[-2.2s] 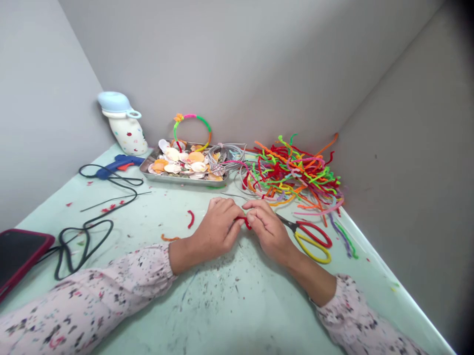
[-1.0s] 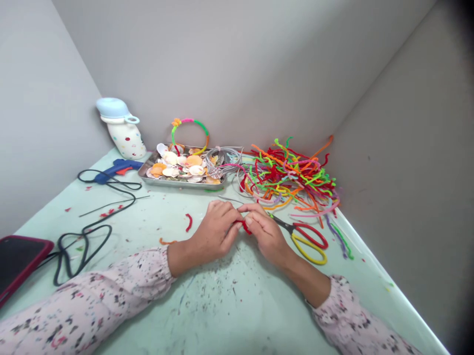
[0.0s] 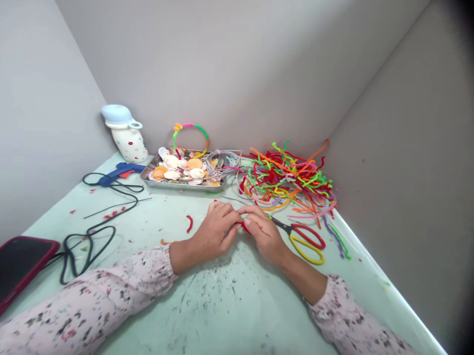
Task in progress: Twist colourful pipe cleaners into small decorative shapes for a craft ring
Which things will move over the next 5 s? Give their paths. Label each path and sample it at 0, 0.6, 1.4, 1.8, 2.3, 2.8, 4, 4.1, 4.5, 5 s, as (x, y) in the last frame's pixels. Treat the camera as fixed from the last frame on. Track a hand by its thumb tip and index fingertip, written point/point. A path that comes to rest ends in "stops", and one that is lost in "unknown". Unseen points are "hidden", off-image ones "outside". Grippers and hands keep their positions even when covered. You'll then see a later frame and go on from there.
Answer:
red pipe cleaner: (243, 226) (241, 216) (239, 217) (241, 212) (244, 221) (244, 224) (245, 220) stops
left hand: (238, 226)/(240, 229) (235, 216)/(238, 216) (231, 211)/(234, 211) (227, 207)/(231, 207) (232, 216)/(235, 217) (236, 220)/(239, 221) stops
right hand: (247, 219)/(245, 233) (248, 221)/(246, 219) (243, 227)/(242, 218) (230, 256)/(226, 252) (246, 223)/(244, 215) (244, 223)/(242, 217) (244, 222)/(243, 218) stops

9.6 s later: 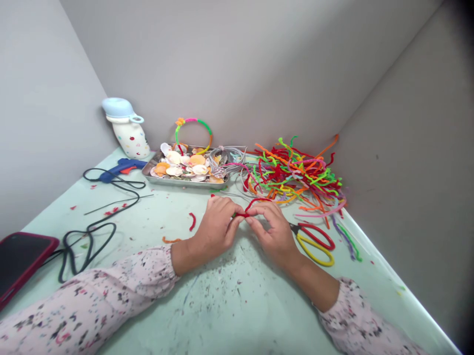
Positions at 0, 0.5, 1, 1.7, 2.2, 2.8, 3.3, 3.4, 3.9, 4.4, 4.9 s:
red pipe cleaner: (246, 212) (246, 214) (246, 214) (246, 215) (247, 218) (245, 214) (241, 209) (242, 213) (240, 216) (242, 221) (244, 222)
right hand: (250, 218)/(248, 214) (249, 218)/(247, 217) (249, 218)/(248, 217) (251, 217)/(249, 218) (254, 216)/(249, 223) (254, 214)/(252, 210) (243, 224)/(241, 211) (242, 225)/(242, 216) (245, 229)/(245, 237) (247, 227)/(240, 223) (251, 221)/(251, 220)

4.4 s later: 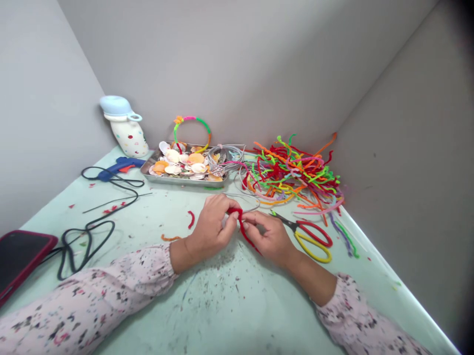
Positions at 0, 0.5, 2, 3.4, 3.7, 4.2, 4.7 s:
red pipe cleaner: (241, 219) (243, 220) (248, 217) (250, 214) (249, 214) (244, 209) (245, 209)
left hand: (237, 214)/(240, 215) (238, 217)/(241, 216) (240, 218)/(242, 219) (240, 225)/(244, 224) (240, 225)/(240, 224) (237, 215)/(237, 215) (237, 216)/(239, 218)
right hand: (246, 225)/(239, 221) (249, 219)/(249, 217) (247, 219)/(245, 216) (249, 216)/(250, 226) (247, 217)/(250, 229) (249, 218)/(247, 216) (249, 217)/(246, 213)

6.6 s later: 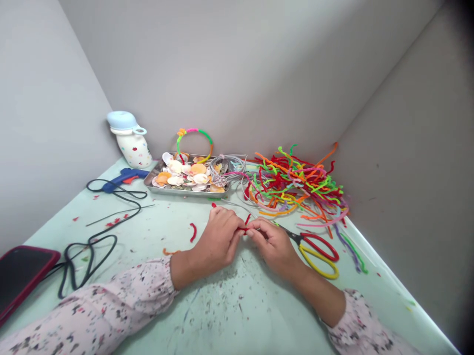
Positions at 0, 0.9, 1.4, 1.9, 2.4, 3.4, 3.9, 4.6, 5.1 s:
red pipe cleaner: (246, 224) (248, 229) (244, 229) (246, 233) (247, 237) (252, 227) (253, 224) stops
right hand: (249, 230)/(247, 234) (254, 228)/(249, 228) (255, 228)/(252, 219) (251, 231)/(249, 225) (250, 230)/(247, 226) (251, 229)/(251, 233) (251, 229)/(252, 235) (253, 228)/(252, 235) (253, 228)/(254, 224)

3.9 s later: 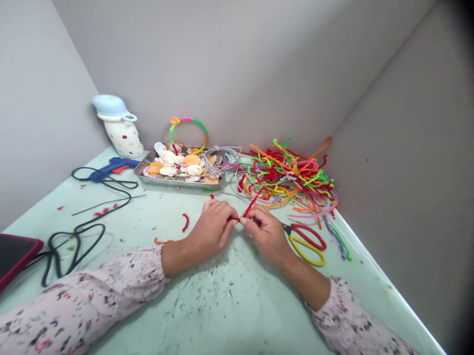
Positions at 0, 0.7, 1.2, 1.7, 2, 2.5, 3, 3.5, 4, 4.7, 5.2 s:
red pipe cleaner: (245, 214) (245, 212) (243, 212) (241, 211) (240, 214) (239, 214) (239, 218) (238, 219) (234, 229) (229, 223) (233, 225)
left hand: (236, 220)/(237, 223) (236, 221)/(238, 224) (235, 218)/(236, 221) (235, 217)/(236, 219) (236, 218)/(236, 220) (235, 219)/(238, 220) (235, 220)/(238, 222) (235, 218)/(236, 217) (235, 219)/(238, 223) (225, 213)/(229, 216) (227, 214)/(230, 216)
right hand: (243, 219)/(244, 224) (245, 217)/(243, 225) (244, 218)/(246, 214) (245, 220)/(241, 216) (244, 220)/(240, 216) (243, 220)/(241, 216) (244, 220)/(240, 220) (251, 217)/(247, 212) (246, 221)/(243, 216) (237, 216)/(237, 212) (237, 216)/(234, 211)

